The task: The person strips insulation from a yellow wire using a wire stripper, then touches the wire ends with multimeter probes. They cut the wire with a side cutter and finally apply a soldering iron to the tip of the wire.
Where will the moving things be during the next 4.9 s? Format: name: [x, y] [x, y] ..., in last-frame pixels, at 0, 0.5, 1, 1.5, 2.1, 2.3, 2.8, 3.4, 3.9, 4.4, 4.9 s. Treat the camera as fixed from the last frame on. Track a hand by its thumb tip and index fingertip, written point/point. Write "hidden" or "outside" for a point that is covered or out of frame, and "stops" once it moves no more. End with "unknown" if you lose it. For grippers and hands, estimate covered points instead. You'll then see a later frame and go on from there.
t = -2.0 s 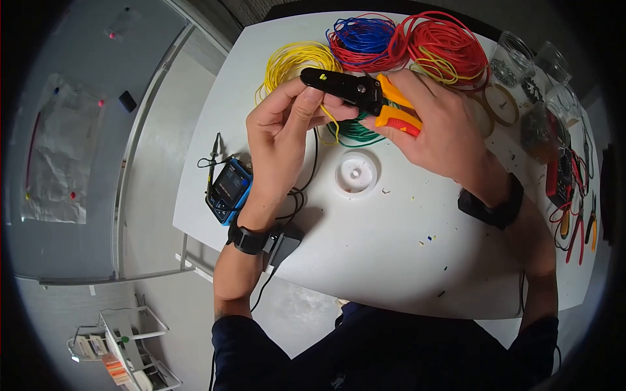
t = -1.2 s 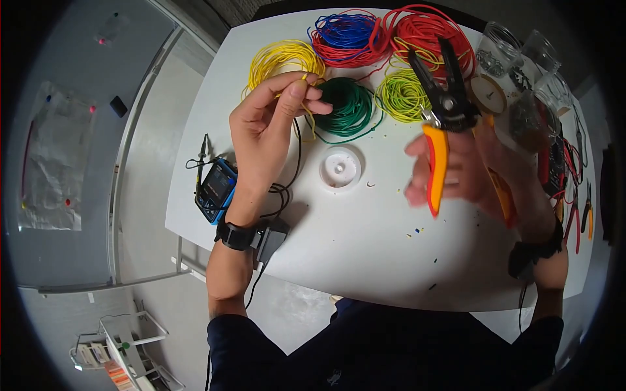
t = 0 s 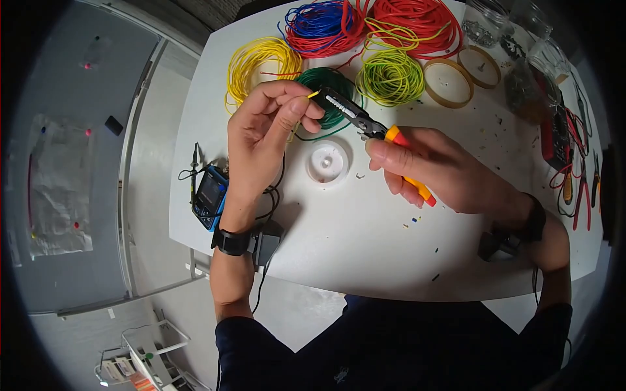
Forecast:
wire stripper with orange-red handles: [379, 133] [380, 134] [378, 124] [377, 123] [378, 127] [379, 128] [394, 107] [411, 110] [404, 123] [391, 110] [387, 113]
yellow wire: [296, 122] [298, 122] [300, 121] [296, 122] [304, 101] [306, 98] [288, 107] [320, 76] [320, 76] hidden hidden
left hand: [301, 101]/[308, 91] [301, 102]/[307, 91] [305, 103]/[309, 94] [298, 101]/[303, 91] [300, 101]/[304, 91] [301, 102]/[304, 91] [282, 91]/[271, 67] [322, 114]/[332, 94] [324, 109]/[336, 100] [330, 109]/[341, 98] [330, 114]/[337, 103]
right hand: [370, 145]/[400, 184] [369, 155]/[397, 181] [368, 161]/[397, 127] [364, 159]/[392, 143] [367, 159]/[391, 148] [367, 160]/[392, 153] [383, 129]/[395, 150] [401, 140]/[421, 138] [396, 159]/[404, 130] [402, 139]/[408, 80] [396, 144]/[401, 84]

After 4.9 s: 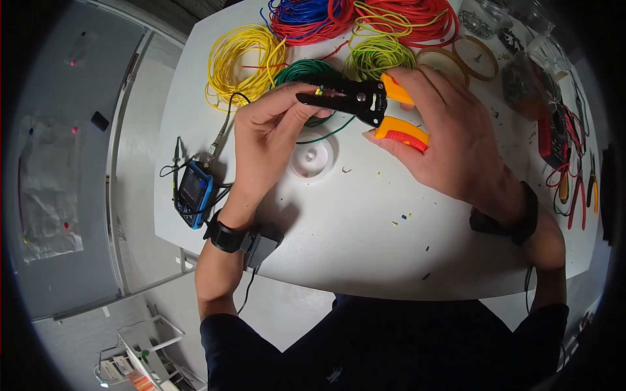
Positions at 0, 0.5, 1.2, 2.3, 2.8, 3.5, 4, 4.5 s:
wire stripper with orange-red handles: [376, 104] [375, 105] [377, 103] [377, 104] [378, 105] [376, 105] [392, 97] [465, 153]
left hand: [314, 105]/[322, 92] [314, 104]/[323, 96] [313, 105]/[321, 91] [314, 105]/[326, 100] [313, 104]/[327, 98] [314, 104]/[326, 99] [317, 99]/[332, 87] [324, 108]/[334, 79]
right hand: [386, 137]/[392, 73] [382, 141]/[391, 77] [386, 137]/[395, 71] [383, 141]/[394, 78] [384, 140]/[394, 81] [383, 141]/[395, 82] [384, 139]/[396, 83] [492, 146]/[429, 181]

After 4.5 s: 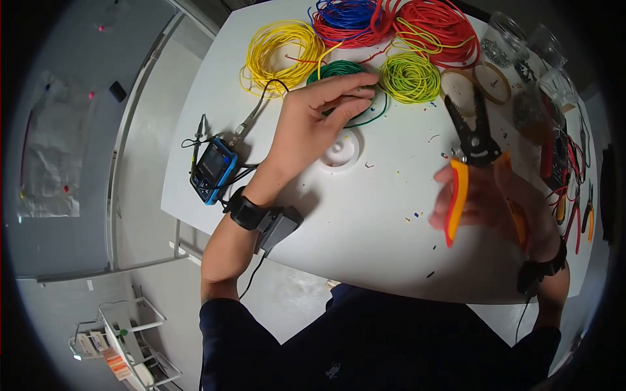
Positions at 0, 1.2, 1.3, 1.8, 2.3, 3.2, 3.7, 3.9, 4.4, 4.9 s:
wire stripper with orange-red handles: [479, 154] [462, 173] [443, 164] [354, 83] [384, 45] [380, 66] [380, 82] [377, 79] [373, 79] [372, 80]
thin red wire: [303, 61] [304, 61] [304, 61] [302, 57] [314, 52] [324, 54] [329, 54] stops
left hand: [361, 105]/[373, 81] [294, 60]/[295, 50] [298, 61]/[296, 53] [293, 59]/[299, 50] [306, 59]/[307, 48] [317, 57]/[322, 52] [320, 59]/[326, 53] [320, 60]/[328, 54] stops
right hand: [502, 149]/[446, 178] [451, 216]/[458, 154] [431, 211]/[444, 144] [343, 125]/[368, 79] [369, 80]/[394, 52] [371, 94]/[403, 79] [374, 109]/[405, 98] [370, 109]/[399, 79] [367, 111]/[393, 77] [365, 113]/[393, 81]

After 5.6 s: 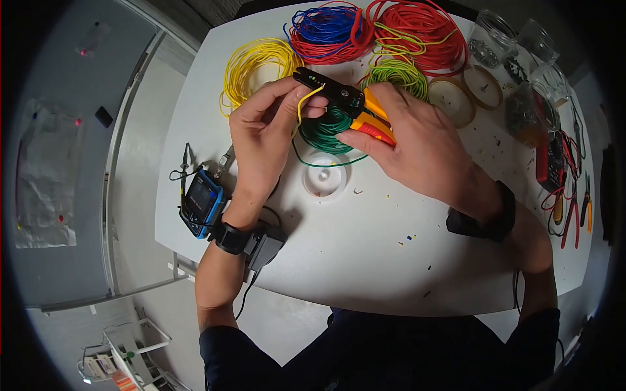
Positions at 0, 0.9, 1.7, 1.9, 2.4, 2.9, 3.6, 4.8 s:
wire stripper with orange-red handles: [353, 104] [356, 105] [360, 91] [370, 90] [464, 190] [475, 177] [439, 109] [343, 44]
thin red wire: hidden [312, 79] [309, 78] [306, 79] [302, 74] [288, 71] [293, 88] [293, 88]
right hand: [351, 140]/[374, 100] [352, 139]/[375, 101] [349, 128]/[374, 97] [358, 124]/[372, 97] [489, 177]/[435, 217] [483, 179]/[458, 215] [426, 142]/[435, 117] [325, 57]/[350, 79]

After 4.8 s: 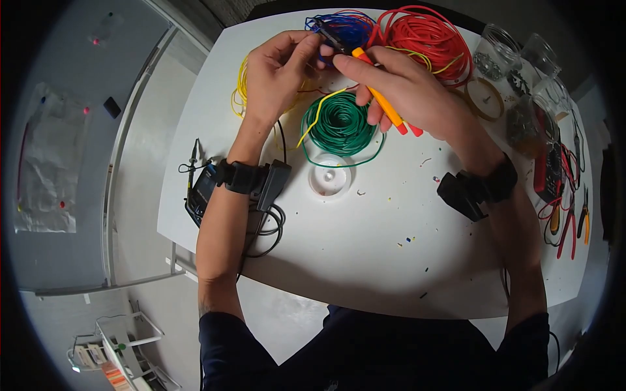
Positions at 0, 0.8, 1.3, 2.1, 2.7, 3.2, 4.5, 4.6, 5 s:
wire stripper with orange-red handles: [354, 53] [352, 57] [351, 60] [351, 62] [350, 61] [350, 60] [476, 209] [484, 210] [489, 212]
right hand: [338, 64]/[359, 86] [337, 72]/[354, 77] [339, 84]/[373, 62] [342, 88]/[374, 68] [342, 89]/[376, 66] [344, 88]/[375, 67] [471, 237]/[488, 191] [478, 235]/[496, 192] [485, 237]/[503, 192]

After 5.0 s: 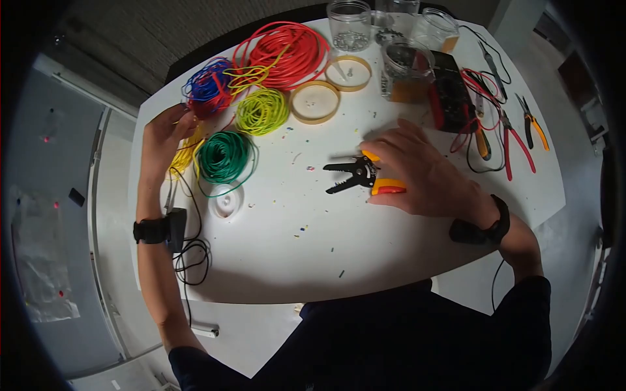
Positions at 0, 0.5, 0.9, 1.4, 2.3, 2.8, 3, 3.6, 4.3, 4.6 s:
wire stripper with orange-red handles: [367, 173] [389, 178] [386, 181] [423, 184] [426, 203] [540, 95] [536, 90] [527, 87] [519, 87] [523, 81]
left hand: [188, 114]/[187, 108] [205, 156]/[204, 137] [294, 251]/[302, 225] [305, 244]/[318, 215] [355, 210]/[355, 189] [306, 228]/[309, 204] [306, 265]/[322, 233] [301, 252]/[319, 231] [286, 275]/[273, 245] [288, 265]/[284, 244]
right hand: [379, 198]/[369, 149] [395, 211]/[391, 171] [398, 203]/[402, 163] [429, 209]/[428, 150] [432, 225]/[429, 167] [528, 97]/[536, 89] [526, 86]/[538, 90] [515, 90]/[530, 87] [508, 87]/[522, 83] [513, 82]/[523, 75]

